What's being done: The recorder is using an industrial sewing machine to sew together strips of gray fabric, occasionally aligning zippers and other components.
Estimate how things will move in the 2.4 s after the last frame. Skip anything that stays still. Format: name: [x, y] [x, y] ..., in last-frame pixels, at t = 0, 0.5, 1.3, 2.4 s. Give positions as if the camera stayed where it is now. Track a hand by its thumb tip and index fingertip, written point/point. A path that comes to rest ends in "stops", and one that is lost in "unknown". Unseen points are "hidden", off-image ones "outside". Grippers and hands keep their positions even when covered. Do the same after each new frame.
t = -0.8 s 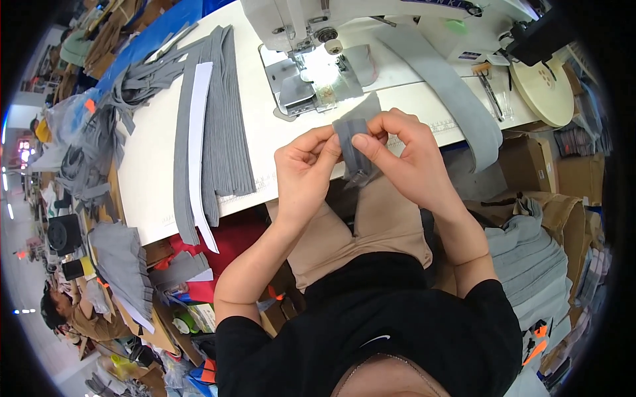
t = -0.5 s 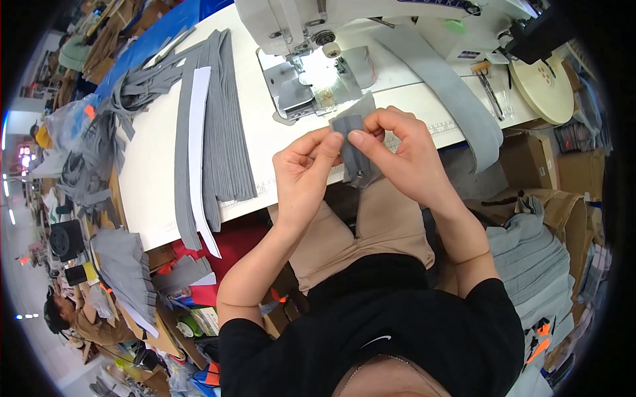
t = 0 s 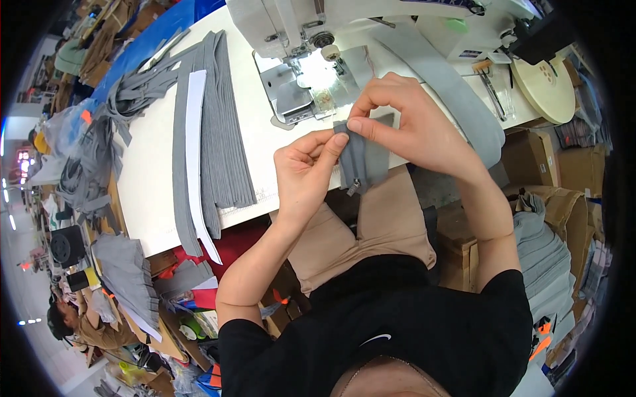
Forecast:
gray zipper with fabric strip: [362, 156] [353, 149] [353, 140] [341, 120]
gray fabric strip with white backing: [194, 164] [194, 164] [194, 164] [232, 152]
left hand: [342, 135]/[346, 132] [310, 128]/[288, 103] [317, 130]/[300, 107] [222, 107]/[236, 106]
right hand: [359, 116]/[367, 109] [328, 97]/[339, 95] [311, 70]/[328, 60] [261, 180]/[255, 167]

